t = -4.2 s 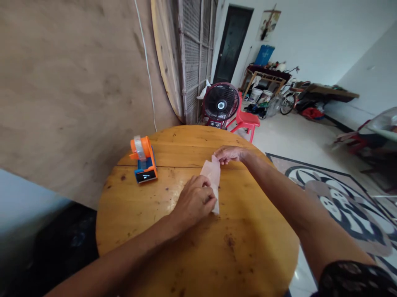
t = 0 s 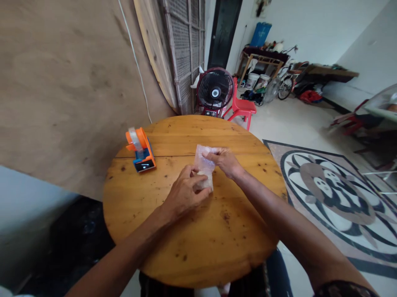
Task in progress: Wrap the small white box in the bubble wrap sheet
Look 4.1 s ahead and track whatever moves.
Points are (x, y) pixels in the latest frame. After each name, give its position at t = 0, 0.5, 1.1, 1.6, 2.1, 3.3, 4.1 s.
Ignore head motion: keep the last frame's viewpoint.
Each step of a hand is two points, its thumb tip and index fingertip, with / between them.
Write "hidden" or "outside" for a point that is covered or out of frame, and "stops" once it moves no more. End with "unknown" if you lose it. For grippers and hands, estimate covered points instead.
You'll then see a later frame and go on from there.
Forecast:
bubble wrap sheet: (205, 166) (203, 166) (204, 169) (206, 180) (202, 185) stops
small white box: (203, 181) hidden hidden hidden (202, 187) stops
left hand: (208, 188)/(209, 179) (206, 186)/(207, 183) (204, 184)/(208, 182) (203, 184)/(205, 179) (194, 186)/(196, 180) (197, 186)/(206, 173) (201, 186)/(206, 184)
right hand: (203, 155)/(207, 160) (200, 155)/(205, 160) (205, 165)/(205, 169) (204, 182)/(200, 178) (210, 194)/(198, 183) (210, 192)/(199, 181) (206, 191)/(201, 179)

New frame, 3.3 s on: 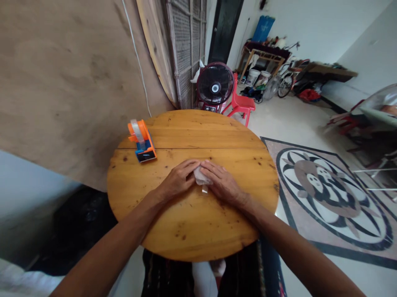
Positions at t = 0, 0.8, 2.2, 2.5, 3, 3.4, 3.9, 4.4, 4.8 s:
bubble wrap sheet: (202, 176) (202, 174) (205, 176) (206, 175) (208, 176) stops
small white box: (202, 177) (202, 177) (205, 176) (206, 175) (207, 176) stops
left hand: (197, 175)/(205, 163) (201, 174)/(205, 173) (203, 171)/(203, 165) (204, 171)/(203, 164) (204, 172)/(204, 169) (207, 179)/(207, 170) (209, 179)/(207, 171) (208, 178)/(206, 169) (208, 184)/(204, 158)
right hand: (209, 181)/(198, 171) (204, 179)/(200, 169) (208, 173)/(210, 158) (212, 165)/(209, 161) (209, 159)/(211, 165) (211, 161)/(212, 167) (210, 169)/(207, 174) (243, 145)/(237, 155) (221, 171)/(215, 159)

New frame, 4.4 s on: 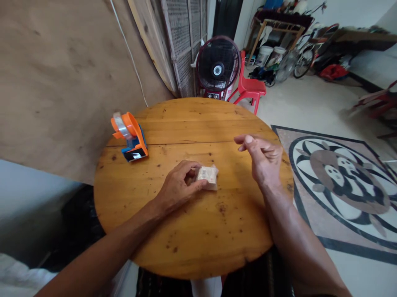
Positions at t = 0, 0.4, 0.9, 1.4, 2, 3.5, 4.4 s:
left hand: (204, 181)/(202, 169) (204, 188)/(199, 156) (204, 186)/(204, 155) (206, 187)/(203, 154) (205, 186)/(204, 154) (196, 192)/(199, 156) (184, 185)/(196, 153)
right hand: (248, 139)/(240, 152) (220, 171)/(214, 156) (213, 183)/(205, 156) (206, 172)/(203, 170) (212, 163)/(209, 154) (212, 186)/(202, 156) (212, 186)/(205, 154)

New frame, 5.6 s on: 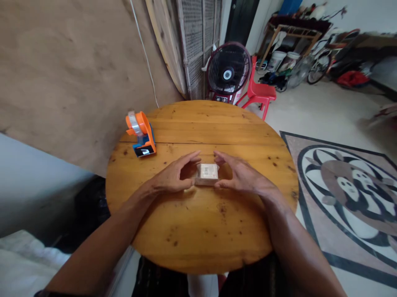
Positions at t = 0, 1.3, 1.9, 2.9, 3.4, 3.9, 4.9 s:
left hand: (193, 183)/(201, 152) (194, 172)/(201, 160) (195, 174)/(203, 162) (203, 176)/(204, 158) stops
right hand: (216, 185)/(212, 152) (212, 174)/(210, 167) (212, 166)/(208, 167) (207, 170)/(207, 167) (210, 166)/(208, 168) stops

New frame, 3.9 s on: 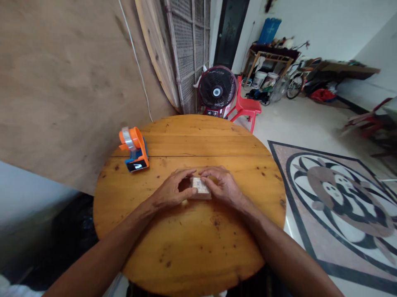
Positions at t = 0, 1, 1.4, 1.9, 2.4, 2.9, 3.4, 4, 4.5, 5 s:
bubble wrap sheet: (200, 188) (200, 187) (199, 189) (201, 189) (204, 187) (205, 187) (205, 190) (201, 184) (203, 180) (200, 179)
small white box: (200, 188) (200, 187) (200, 190) (202, 193) (203, 194) (203, 195) (199, 204) (197, 200) (197, 200) (195, 191)
left hand: (196, 190)/(197, 171) (196, 191)/(198, 171) (196, 197)/(197, 168) (197, 202)/(199, 166) (202, 209)/(202, 167) (201, 198)/(204, 182) (197, 188)/(206, 179) (192, 183)/(199, 170) (190, 178)/(192, 162) (198, 192)/(198, 173)
right hand: (203, 178)/(201, 180) (202, 178)/(199, 180) (201, 176)/(202, 178) (207, 171)/(207, 173) (216, 164)/(215, 166) (218, 162)/(217, 164) (226, 156)/(225, 159) (195, 186)/(202, 173) (220, 167)/(220, 166) (204, 176)/(207, 168)

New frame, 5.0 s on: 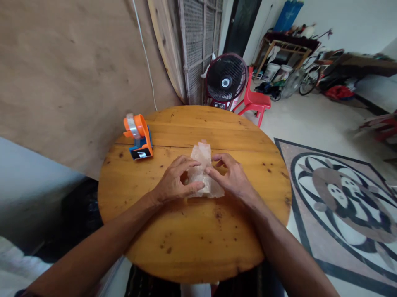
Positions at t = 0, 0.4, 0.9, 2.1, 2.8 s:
left hand: (202, 184)/(203, 165) (188, 168)/(190, 164) (175, 161)/(176, 163) (174, 155)/(171, 160) (182, 156)/(182, 151)
right hand: (209, 169)/(212, 160) (225, 163)/(224, 167) (232, 165)/(230, 169) (229, 155)/(238, 166) (216, 157)/(219, 148)

